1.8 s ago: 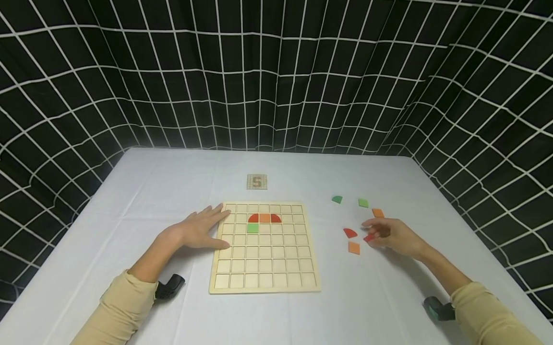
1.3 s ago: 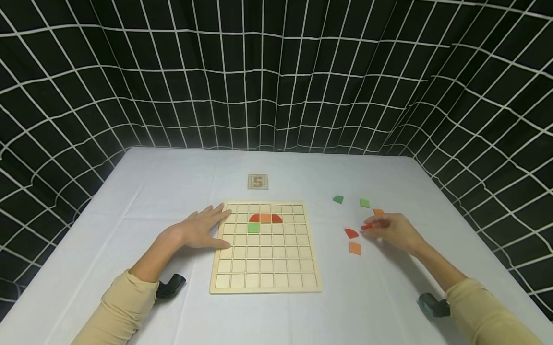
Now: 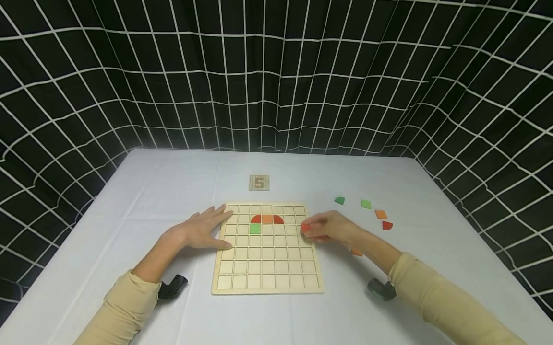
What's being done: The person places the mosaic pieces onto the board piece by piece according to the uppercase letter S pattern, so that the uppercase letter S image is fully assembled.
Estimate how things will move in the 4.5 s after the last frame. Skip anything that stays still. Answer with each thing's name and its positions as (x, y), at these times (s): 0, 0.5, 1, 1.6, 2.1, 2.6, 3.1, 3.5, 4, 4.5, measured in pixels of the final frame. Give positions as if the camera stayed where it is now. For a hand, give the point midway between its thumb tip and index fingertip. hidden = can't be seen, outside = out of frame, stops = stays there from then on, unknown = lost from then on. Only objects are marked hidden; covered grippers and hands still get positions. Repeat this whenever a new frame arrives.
red quarter-circle tile: (306, 228) (285, 230) (267, 236) (256, 238) stops
right hand: (308, 230) (289, 232) (270, 237) (261, 240) (261, 239) (261, 241) (274, 226) (296, 209) (331, 204) (352, 214)

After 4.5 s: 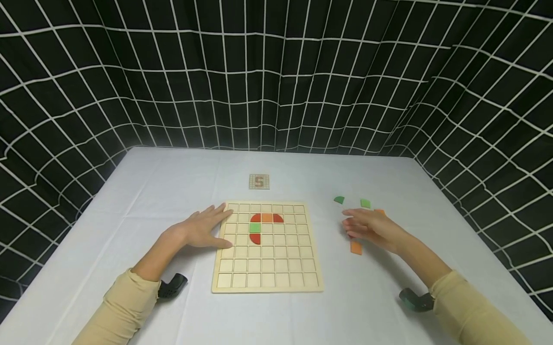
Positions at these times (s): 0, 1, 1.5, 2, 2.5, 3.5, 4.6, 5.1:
orange square tile: (356, 248) (356, 248) (355, 247) (357, 244) (347, 232) (301, 232) (269, 237) (266, 238)
right hand: (351, 214) (359, 236) (358, 244) (357, 243) (349, 232) (306, 233) (273, 238) (271, 237)

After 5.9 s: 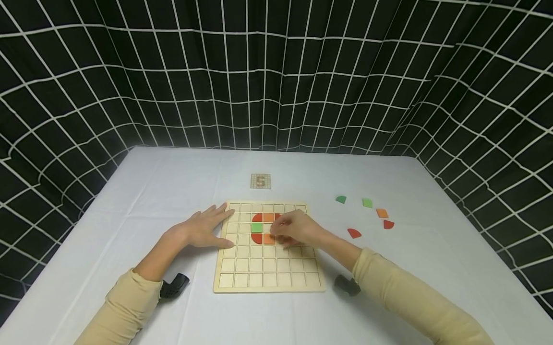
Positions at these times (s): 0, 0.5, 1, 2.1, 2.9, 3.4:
right hand: (276, 233) (305, 209) (334, 186) (347, 189) (343, 199) (343, 198)

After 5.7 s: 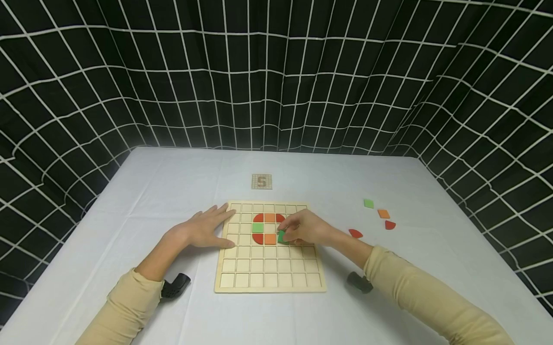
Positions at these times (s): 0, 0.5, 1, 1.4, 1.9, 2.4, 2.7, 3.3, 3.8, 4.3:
right hand: (286, 237) (285, 237) (285, 233) (302, 214) (338, 195) (359, 194) (371, 194) (385, 191) (377, 188) (373, 196)

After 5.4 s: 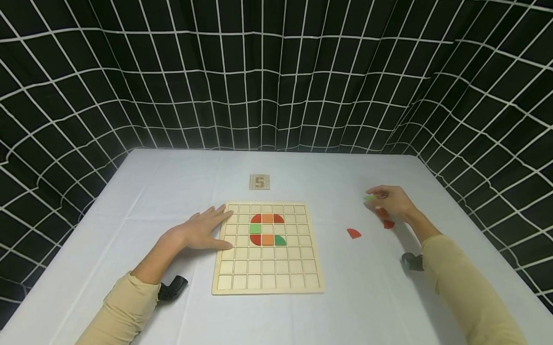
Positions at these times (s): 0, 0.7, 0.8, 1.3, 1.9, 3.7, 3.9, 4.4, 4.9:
light green square tile: (369, 198) (350, 205) (346, 209) (328, 225) (307, 242) (283, 250) stops
right hand: (374, 198) (353, 207) (349, 211) (332, 225) (311, 241) (289, 248) stops

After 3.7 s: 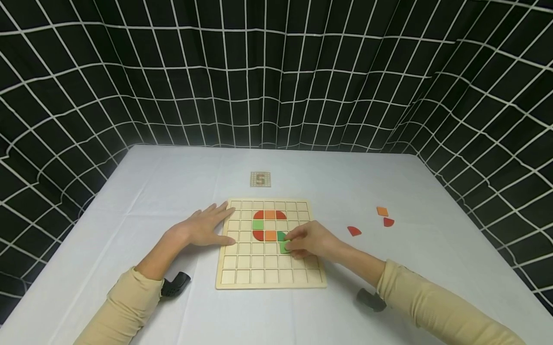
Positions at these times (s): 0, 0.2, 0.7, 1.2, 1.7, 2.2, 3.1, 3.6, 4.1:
red quarter-circle tile: (354, 231) (354, 231) (354, 231) (354, 231) (354, 231) (354, 231) (352, 229) (355, 228) (342, 235)
right hand: (290, 245) (290, 245) (290, 244) (291, 243) (310, 217) (338, 203) (354, 226) (355, 228) (345, 228)

